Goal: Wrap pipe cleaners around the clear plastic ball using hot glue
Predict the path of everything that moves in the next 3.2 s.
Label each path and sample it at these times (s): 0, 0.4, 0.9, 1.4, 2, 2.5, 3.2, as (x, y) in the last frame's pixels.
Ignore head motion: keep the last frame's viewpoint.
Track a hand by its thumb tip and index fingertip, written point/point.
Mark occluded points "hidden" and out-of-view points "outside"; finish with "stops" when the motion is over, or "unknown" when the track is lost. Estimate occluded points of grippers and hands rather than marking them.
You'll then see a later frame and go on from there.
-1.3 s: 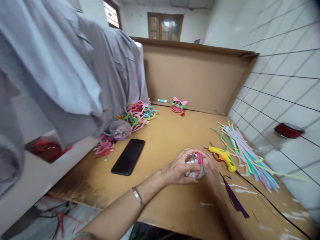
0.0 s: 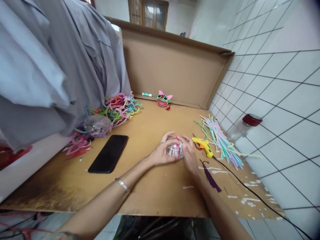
clear plastic ball with pink band: (174, 149) (175, 142) stops
left hand: (177, 158)/(179, 146) (176, 144)/(176, 133) (177, 145)/(178, 134) (177, 146)/(179, 136) (177, 149)/(177, 134) (179, 149)/(176, 130) (132, 102)/(134, 101)
right hand: (183, 144)/(176, 139) (185, 131)/(176, 132) (184, 137)/(176, 135) (182, 137)/(176, 138) (183, 137)/(176, 135) (179, 138)/(175, 133) (178, 139)/(175, 135)

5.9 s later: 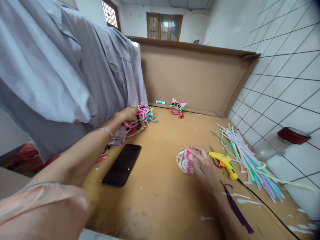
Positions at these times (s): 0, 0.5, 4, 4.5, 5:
left hand: (136, 120)/(139, 113) (137, 115)/(133, 110) (130, 118)/(128, 114) (125, 104)/(123, 102) (140, 114)/(138, 112)

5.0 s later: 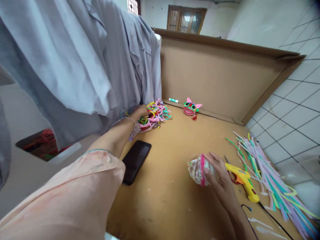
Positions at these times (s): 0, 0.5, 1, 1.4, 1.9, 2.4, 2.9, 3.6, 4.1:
tangle of colorful pipe cleaners: (154, 115) (151, 112) (150, 115) (149, 119) (150, 118) (151, 118) (150, 118) (148, 110) (143, 109)
left hand: (152, 110)/(150, 107) (147, 110)/(150, 108) (145, 110)/(147, 105) (152, 106)/(150, 103) (149, 123)/(152, 122) (141, 114)/(148, 114) (159, 108)/(153, 110) (146, 75)/(147, 80) (129, 56)/(133, 55)

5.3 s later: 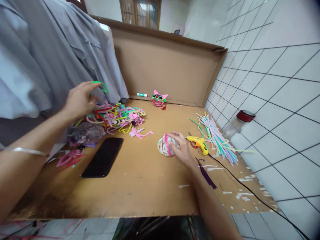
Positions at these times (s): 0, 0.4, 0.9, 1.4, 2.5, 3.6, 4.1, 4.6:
bent green pipe cleaner: hidden (115, 126) (113, 143) stops
right hand: (169, 142)/(166, 135) (169, 142)/(165, 136) (169, 142)/(167, 134) (170, 141)/(167, 136) (170, 141)/(167, 141) stops

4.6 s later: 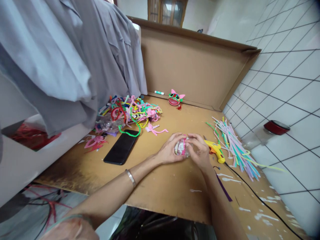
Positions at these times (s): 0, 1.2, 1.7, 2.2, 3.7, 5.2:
right hand: (188, 143)/(184, 143) (190, 145)/(183, 143) (191, 144)/(184, 141) (189, 143)/(187, 144) (187, 144)/(189, 140) (188, 144)/(191, 138)

